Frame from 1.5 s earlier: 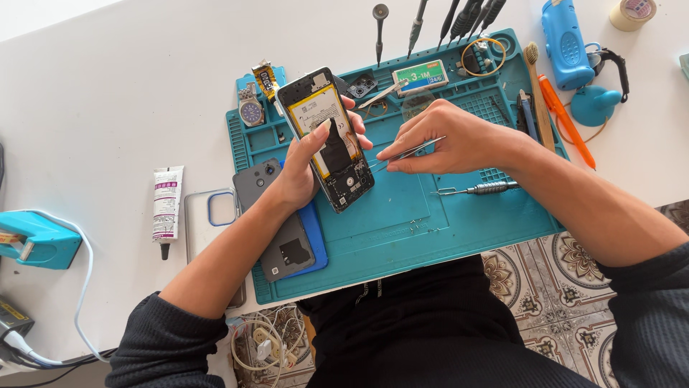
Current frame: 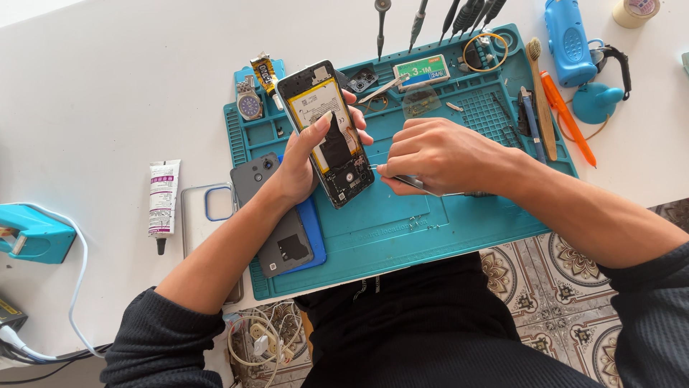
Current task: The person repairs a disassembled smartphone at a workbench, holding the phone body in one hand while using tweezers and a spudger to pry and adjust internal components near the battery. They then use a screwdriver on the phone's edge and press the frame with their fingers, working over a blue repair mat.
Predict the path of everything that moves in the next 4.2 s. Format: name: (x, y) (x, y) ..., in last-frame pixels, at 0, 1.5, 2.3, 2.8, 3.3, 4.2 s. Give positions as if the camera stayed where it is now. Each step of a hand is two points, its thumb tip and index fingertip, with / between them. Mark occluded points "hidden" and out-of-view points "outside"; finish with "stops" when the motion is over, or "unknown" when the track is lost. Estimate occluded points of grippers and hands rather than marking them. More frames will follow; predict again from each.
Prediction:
opened smartphone with exposed battery: (325, 134) (310, 155) (259, 156) (247, 159) (260, 157) (306, 156)
curved metal tweezers: (410, 181) (382, 194) (323, 158) (306, 167) (311, 164) (372, 175)
left hand: (325, 118)/(351, 97) (310, 141)/(334, 124) (255, 144)/(282, 135) (242, 147)/(267, 139) (255, 145)/(278, 138) (301, 141)/(324, 135)
right hand: (384, 185)/(389, 178) (359, 197)/(373, 194) (310, 173)/(310, 173) (293, 181)/(293, 177) (300, 179)/(294, 175) (366, 197)/(360, 197)

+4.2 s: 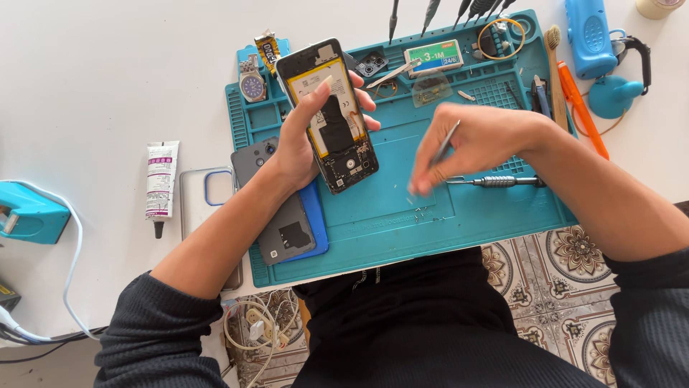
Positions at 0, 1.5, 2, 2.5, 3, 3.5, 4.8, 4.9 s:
opened smartphone with exposed battery: (328, 116) (298, 117) (299, 118) (293, 121) (305, 125) (318, 123) (328, 122) (327, 122)
curved metal tweezers: (439, 153) (398, 146) (393, 150) (389, 157) (383, 173) (393, 140) (401, 132) (404, 136)
left hand: (323, 85)/(359, 82) (309, 87)/(332, 79) (308, 87)/(332, 79) (303, 90)/(327, 83) (315, 94)/(339, 87) (330, 94)/(351, 84) (340, 94)/(359, 84) (340, 93)/(359, 83)
right hand: (426, 190)/(414, 189) (388, 167)/(371, 161) (383, 170)/(364, 165) (377, 177)/(358, 171) (372, 194)/(357, 182) (385, 164)/(383, 150) (400, 152)/(387, 154) (400, 160)/(390, 158)

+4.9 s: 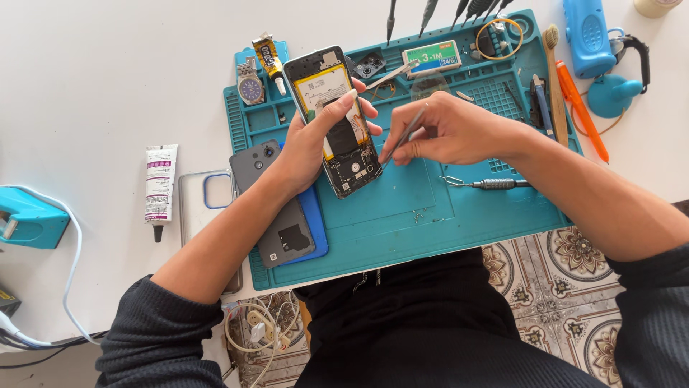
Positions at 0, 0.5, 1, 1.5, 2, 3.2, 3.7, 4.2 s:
opened smartphone with exposed battery: (334, 122) (321, 124) (319, 123) (320, 124) (327, 122) (321, 118) (331, 119) (343, 119)
curved metal tweezers: (405, 134) (406, 143) (403, 158) (395, 186) (395, 173) (380, 156) (381, 171) (394, 168)
left hand: (346, 95)/(362, 86) (333, 93)/(353, 84) (332, 96)/(348, 83) (334, 98)/(352, 84) (340, 95)/(357, 82) (338, 100)/(351, 79) (351, 112)/(351, 75) (379, 155)/(351, 74)
right hand: (401, 156)/(392, 154) (402, 159)/(395, 157) (394, 176)/(380, 171) (394, 194)/(373, 181) (391, 191)/(380, 173) (374, 177)/(368, 159) (380, 187)/(358, 161) (392, 186)/(388, 164)

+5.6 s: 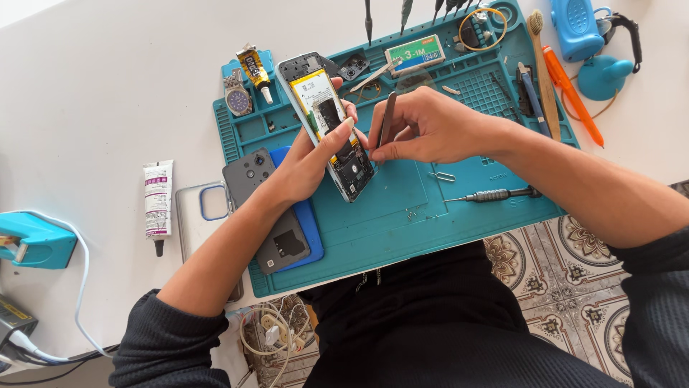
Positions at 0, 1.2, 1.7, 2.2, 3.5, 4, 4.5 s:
curved metal tweezers: (384, 126) (378, 127) (376, 128) (376, 127) (373, 124) stops
right hand: (377, 157)/(375, 151) (372, 157)/(371, 151) (370, 158)/(369, 151) (369, 156)/(368, 150) (365, 153)/(363, 144) (367, 156)/(365, 149) (365, 154)/(368, 152)

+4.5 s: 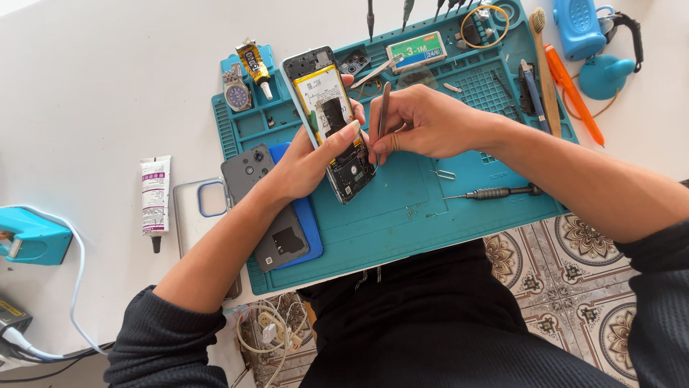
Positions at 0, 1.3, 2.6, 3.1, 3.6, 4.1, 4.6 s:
curved metal tweezers: (381, 120) (396, 104) (398, 104) (399, 171) (396, 123) (394, 142) (387, 173)
left hand: (350, 129)/(349, 80) (311, 90)/(355, 72) (320, 97)/(358, 75) (322, 100)/(358, 77) (329, 107)/(360, 77) (332, 111)/(355, 80) (342, 111)/(354, 86)
right hand: (375, 148)/(379, 146) (384, 130)/(378, 120) (384, 131)/(378, 131) (401, 200)/(394, 196) (384, 150)/(372, 138) (384, 172)/(372, 162) (375, 191)/(370, 176)

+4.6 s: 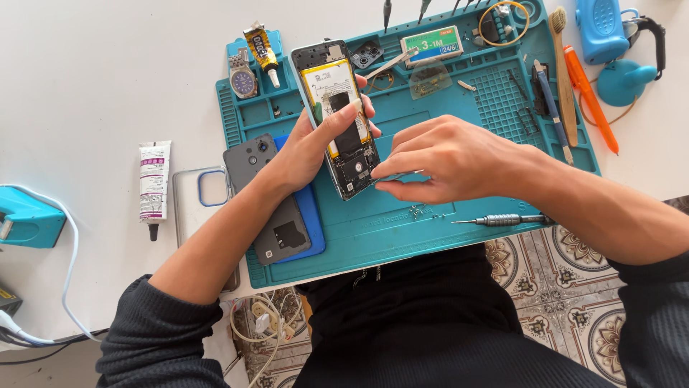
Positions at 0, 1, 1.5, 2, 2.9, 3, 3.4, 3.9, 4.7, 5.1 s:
opened smartphone with exposed battery: (337, 119) (324, 108) (318, 106) (320, 108) stops
curved metal tweezers: (396, 176) (403, 151) (395, 149) (393, 151) (395, 158) (396, 157) (394, 150) (392, 158) (395, 151) (452, 59)
left hand: (351, 108)/(364, 82) (311, 73)/(358, 70) (316, 83)/(356, 66) (316, 84)/(349, 70) (326, 90)/(349, 69) (326, 90)/(349, 69) (326, 91)/(348, 71) (326, 91)/(348, 70) (341, 96)/(345, 74) (336, 96)/(346, 76)
right hand: (382, 193)/(378, 178) (389, 181)/(388, 168) (383, 168)/(372, 160) (379, 172)/(369, 161) (383, 175)/(374, 164) (383, 174)/(375, 163) (379, 169)/(379, 158) (374, 179)/(382, 160) (380, 171)/(377, 164) (441, 106)/(459, 100)

